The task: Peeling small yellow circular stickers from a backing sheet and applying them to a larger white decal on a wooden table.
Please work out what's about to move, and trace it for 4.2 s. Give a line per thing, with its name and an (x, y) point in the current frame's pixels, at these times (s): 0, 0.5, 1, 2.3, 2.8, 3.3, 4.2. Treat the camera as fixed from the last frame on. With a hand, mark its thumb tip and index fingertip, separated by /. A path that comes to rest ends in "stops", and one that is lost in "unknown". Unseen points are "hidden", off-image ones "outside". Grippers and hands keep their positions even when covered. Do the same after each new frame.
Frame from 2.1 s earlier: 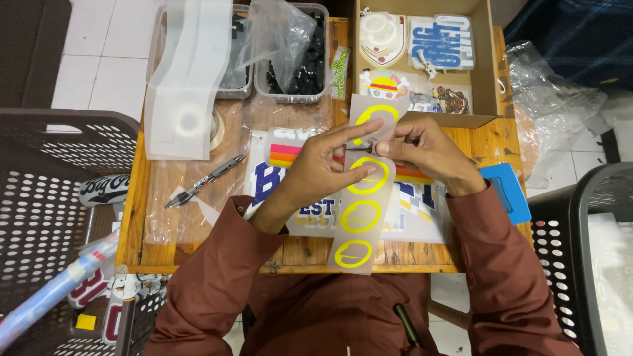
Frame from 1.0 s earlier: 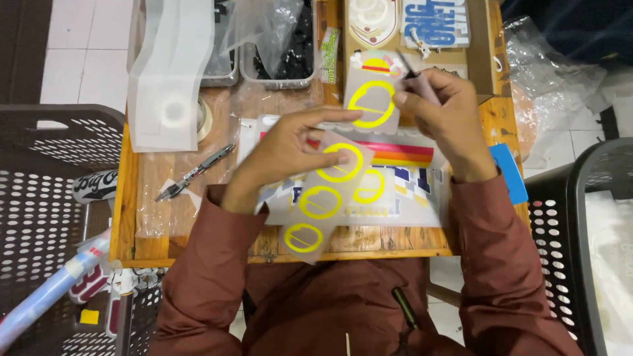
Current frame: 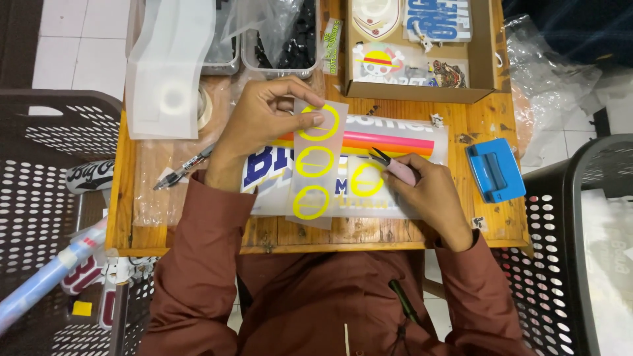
pink-handled thread snips: (396, 168) (396, 166) (395, 164) (385, 85) (399, 99) (390, 115) (389, 120)
yellow ring sticker strip: (315, 163) (316, 164) (316, 164) (338, 132) (327, 126) (340, 130) (347, 137)
left hand: (320, 121)/(318, 101) (321, 122)/(321, 104) (322, 122)/(322, 104) (324, 126)/(330, 85) (326, 130)/(334, 84) (340, 134)/(351, 86) (348, 139)/(359, 93)
right hand: (385, 180)/(392, 167) (387, 178)/(395, 164) (388, 177)/(396, 159) (359, 100)/(376, 93) (400, 91)/(387, 103) (393, 115)/(383, 122) (388, 123)/(378, 126)

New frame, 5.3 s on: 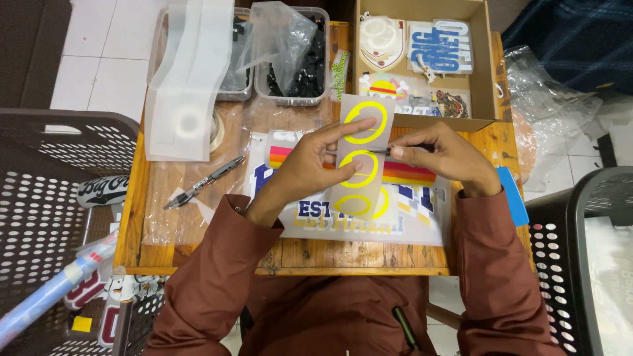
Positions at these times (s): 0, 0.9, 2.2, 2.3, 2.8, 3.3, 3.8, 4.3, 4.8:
yellow ring sticker strip: (359, 166) (359, 167) (364, 171) (364, 171) (366, 173) stops
left hand: (361, 168)/(371, 124) (361, 170)/(373, 126) (363, 175)/(377, 130) (363, 175)/(377, 130) (366, 178)/(379, 131) (366, 177)/(378, 131) (366, 177)/(377, 132) (367, 180)/(380, 137) (367, 181)/(380, 137)
right hand: (398, 153)/(387, 154) (400, 154)/(389, 155) (397, 159)/(387, 159) (395, 160)/(385, 159) (387, 156)/(381, 162) (387, 155)/(381, 157) (387, 154)/(382, 159) (384, 159)/(376, 157) (379, 157)/(373, 157)

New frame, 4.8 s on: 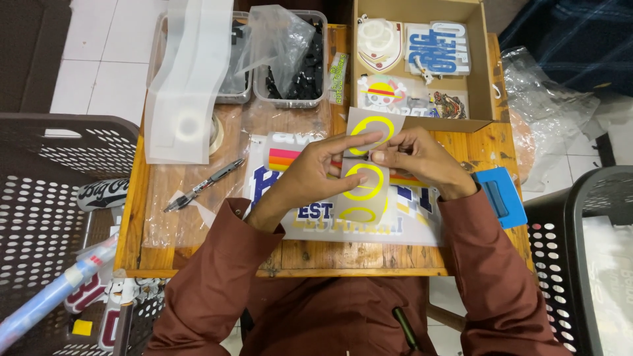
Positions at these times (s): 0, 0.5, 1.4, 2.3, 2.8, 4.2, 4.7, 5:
pink-handled thread snips: (384, 152) (403, 151) (442, 124) (402, 190) (398, 191) (413, 118) (407, 94) (403, 112)
yellow ring sticker strip: (364, 178) (360, 175) (345, 177) (316, 160) (318, 162) (368, 135) (352, 111) (348, 110)
yellow ring sticker piece: hidden (366, 127) (395, 140) (370, 204) stops
left hand: (365, 182)/(377, 138) (360, 178)/(371, 130) (345, 171)/(355, 122) (314, 149)/(313, 110) (316, 152)/(315, 113) (366, 153)/(347, 78) (355, 130)/(359, 92) (349, 134)/(356, 88)
right hand: (377, 158)/(371, 159) (400, 154)/(394, 152) (415, 137)/(424, 122) (392, 201)/(401, 185) (389, 202)/(400, 184) (382, 125)/(390, 119) (381, 98)/(385, 91) (401, 118)/(398, 113)

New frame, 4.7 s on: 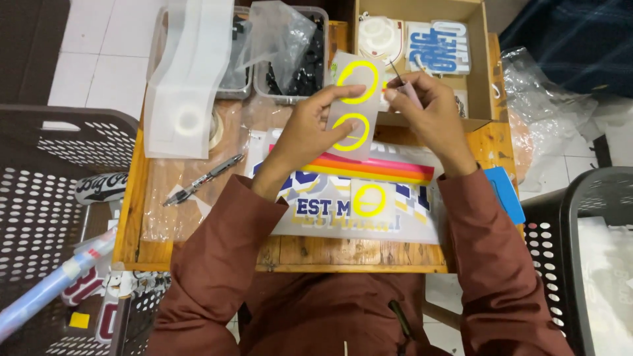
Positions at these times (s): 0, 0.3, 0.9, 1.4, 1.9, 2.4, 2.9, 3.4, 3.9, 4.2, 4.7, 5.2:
pink-handled thread snips: (408, 91) (404, 109) (402, 121) (398, 122) (397, 124) (398, 123) (397, 124) (396, 125) (390, 126) (389, 126) (390, 128) (396, 126)
yellow ring sticker strip: (354, 107) (351, 105) (357, 114) (364, 120) (366, 121) (365, 120) (365, 122) (365, 124) (363, 127) (363, 128) (366, 130) (371, 132)
left hand: (357, 125)/(362, 88) (351, 129)/(359, 84) (352, 133)/(368, 92) (363, 141)/(374, 101) (364, 142)/(377, 103) (365, 140)/(376, 101) (362, 143)/(372, 105) (361, 144)/(374, 105) (361, 146)/(373, 107) (360, 148)/(371, 110) (362, 149)/(373, 110) (364, 155)/(375, 113)
right hand: (383, 95)/(387, 87) (402, 115)/(399, 110) (401, 123)/(394, 129) (397, 126)/(391, 130) (394, 128)/(390, 136) (393, 129)/(389, 134) (393, 130)/(390, 136) (391, 132)/(389, 137) (386, 132)/(391, 142) (383, 132)/(388, 142) (385, 133)/(388, 133) (389, 132)/(382, 127)

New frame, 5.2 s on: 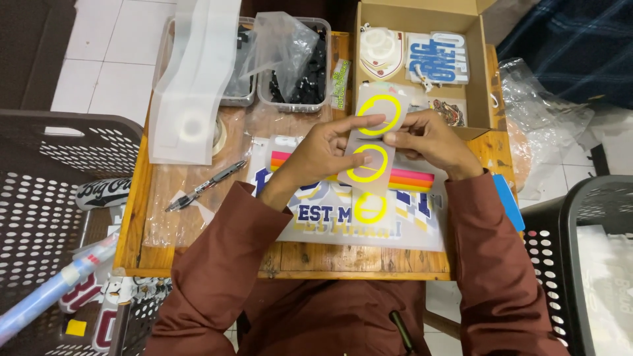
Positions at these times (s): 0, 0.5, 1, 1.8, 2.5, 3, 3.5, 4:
pink-handled thread snips: (398, 134) (393, 135) (395, 135) (393, 136) (393, 138) (396, 133) (432, 97) (452, 174)
yellow ring sticker strip: (373, 140) (373, 139) (374, 140) (375, 142) (377, 146) (366, 149) (367, 162) (354, 148)
yellow ring sticker piece: hidden hidden hidden hidden hidden (375, 108) (379, 111) (398, 189)
left hand: (366, 163)/(377, 121) (370, 159)/(379, 118) (371, 159)/(379, 118) (372, 160)/(381, 121) (374, 164)/(385, 125) (366, 155)/(376, 112) (369, 159)/(381, 118) (353, 150)/(365, 105)
right hand: (391, 140)/(383, 135) (386, 140)/(381, 136) (385, 139)/(380, 135) (379, 141)/(380, 139) (375, 141)/(378, 142) (389, 144)/(390, 141) (403, 113)/(421, 106) (424, 190)/(435, 176)

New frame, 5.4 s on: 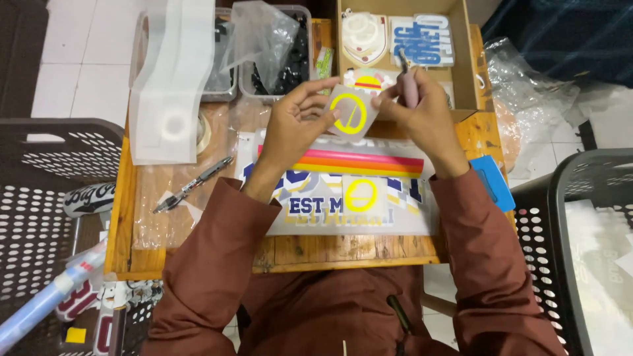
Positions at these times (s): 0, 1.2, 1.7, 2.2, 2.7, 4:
pink-handled thread snips: (408, 85) (351, 132) (344, 139) stops
yellow ring sticker strip: (349, 114) (306, 78) (311, 84) (310, 84) stops
left hand: (339, 115)/(336, 80) (315, 100)/(313, 73) (319, 99)/(321, 76) (318, 99)/(318, 73) (318, 100)/(317, 73) (319, 105)/(317, 73)
right hand: (377, 101)/(397, 94) (351, 116)/(334, 114) (347, 114)/(329, 116) (345, 115)/(330, 117) (343, 118)/(332, 122) (345, 122)/(334, 126)

